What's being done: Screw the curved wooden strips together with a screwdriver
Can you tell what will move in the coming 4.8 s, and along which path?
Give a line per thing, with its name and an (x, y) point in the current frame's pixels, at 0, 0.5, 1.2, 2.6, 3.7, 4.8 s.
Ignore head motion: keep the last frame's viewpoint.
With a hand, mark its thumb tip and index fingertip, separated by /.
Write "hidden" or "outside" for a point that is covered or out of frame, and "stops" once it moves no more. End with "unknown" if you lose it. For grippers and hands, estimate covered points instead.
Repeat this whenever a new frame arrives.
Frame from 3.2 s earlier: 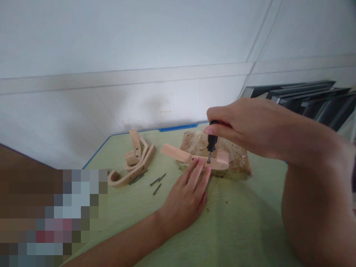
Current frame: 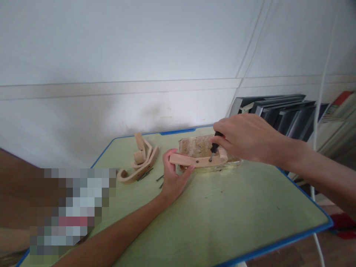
black-handled screwdriver: (215, 147) (213, 150) (210, 141) (207, 144) (215, 144) (213, 146)
right hand: (213, 138)/(226, 140) (211, 139)/(224, 143) (206, 157)/(200, 157) (189, 137)/(183, 143) (224, 135)/(215, 138) (212, 141)/(206, 137)

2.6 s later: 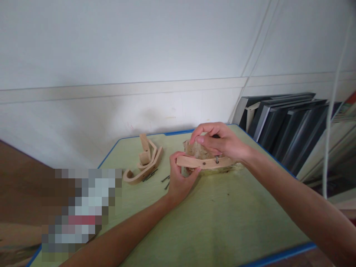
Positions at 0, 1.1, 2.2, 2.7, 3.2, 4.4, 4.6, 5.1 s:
black-handled screwdriver: (217, 145) (223, 145) (222, 147) (223, 146) (223, 148) (222, 151) (220, 149) (217, 148)
right hand: (198, 139)/(191, 144) (234, 136)/(224, 138) (220, 142)/(214, 137) (228, 142)/(215, 137) (224, 143)/(218, 136) (232, 146)/(216, 138) (229, 140)/(216, 136) (222, 139)/(217, 132)

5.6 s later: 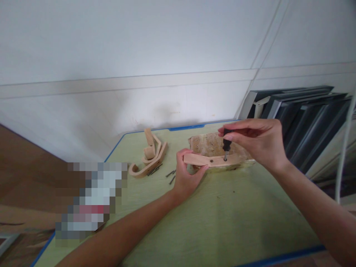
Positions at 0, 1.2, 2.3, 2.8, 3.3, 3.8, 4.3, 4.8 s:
black-handled screwdriver: (227, 145) (250, 184) (238, 182) (233, 181) stops
left hand: (207, 166)/(192, 153) (206, 167)/(192, 152) (205, 166)/(191, 149) (205, 167)/(191, 149) (206, 166)/(191, 150) (203, 169)/(182, 140) (142, 173)/(141, 165) (142, 175)/(143, 173)
right hand: (228, 137)/(226, 126) (274, 186)/(275, 180) (250, 189)/(246, 182) (244, 163)/(238, 146) (240, 161)/(231, 151) (243, 162)/(234, 151) (243, 163)/(234, 152) (237, 162)/(233, 151)

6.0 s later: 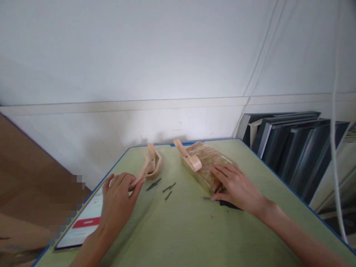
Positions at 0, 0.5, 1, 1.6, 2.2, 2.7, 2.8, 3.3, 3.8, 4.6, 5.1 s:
black-handled screwdriver: (224, 203) (218, 210) (211, 219) (220, 208) (226, 175) stops
curved wooden hook strip: (189, 158) (189, 150) (188, 153) (186, 153) (186, 153) (184, 155) (183, 158) (176, 172) (176, 166) stops
curved wooden hook strip: (142, 175) (140, 172) (138, 171) (141, 172) (140, 171) (133, 168) (133, 167) (191, 173) (190, 172) (188, 173) (188, 172)
tape-wrapped brown block: (210, 166) (201, 167) (199, 170) (201, 172) (201, 172) (201, 179) (200, 184) (210, 206) (208, 209) stops
dark metal screw: (191, 161) (187, 154) (186, 156) (185, 156) (185, 156) (183, 160) (182, 163) (175, 180) hidden hidden hidden
left hand: (144, 181)/(137, 184) (141, 181)/(134, 185) (140, 180)/(133, 186) (140, 180)/(136, 184) (137, 181)/(134, 185) (133, 180)/(129, 182) (130, 178)/(126, 181) (196, 207)/(197, 202) (199, 197)/(201, 185) (187, 197)/(173, 176) (184, 194)/(170, 176)
right hand: (213, 198)/(211, 170) (201, 197)/(194, 179) (206, 205)/(195, 188) (234, 203)/(223, 201) (232, 161)/(222, 163) (204, 152)/(202, 148) (204, 155)/(202, 151) (204, 158)/(199, 156) (190, 159)/(191, 152) (188, 159)/(190, 151) (188, 157)/(190, 152)

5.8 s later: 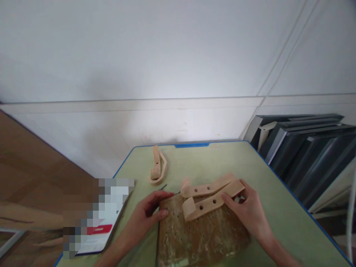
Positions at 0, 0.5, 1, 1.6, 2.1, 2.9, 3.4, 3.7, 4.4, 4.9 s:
curved wooden hook strip: (214, 202) (218, 204) (219, 193) (217, 202) (215, 202) (213, 204) (211, 206) (206, 208) (202, 209) (211, 206)
left hand: (168, 210)/(171, 198) (190, 217)/(192, 198) (194, 200)/(191, 186) (190, 209)/(188, 197) (190, 207)/(189, 197) (192, 213)/(194, 200) (191, 215)/(192, 200) (190, 215)/(191, 202) stops
right hand: (222, 193)/(228, 190) (227, 200)/(233, 197) (235, 196)/(239, 185) (229, 198)/(237, 186) (227, 199)/(235, 192) (226, 204)/(233, 189) (182, 172)/(182, 172) (149, 192)/(148, 186) (142, 194)/(142, 188) (193, 181)/(193, 183)

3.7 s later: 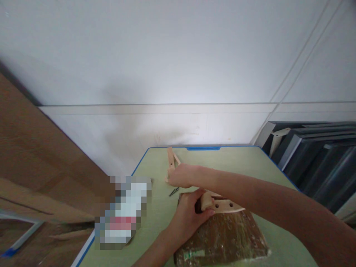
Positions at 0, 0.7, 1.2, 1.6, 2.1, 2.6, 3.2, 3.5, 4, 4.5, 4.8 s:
dark metal screw: hidden hidden (220, 186) (218, 203) stops
right hand: (171, 189)/(168, 183) (165, 190)/(163, 185) (218, 179)/(217, 181) (223, 203)/(220, 203) (222, 201)/(219, 203) (221, 202)/(218, 203) (219, 206)/(218, 206) (219, 208)/(217, 207) (218, 206)/(219, 207) (219, 205)/(216, 204) (232, 177)/(235, 180)

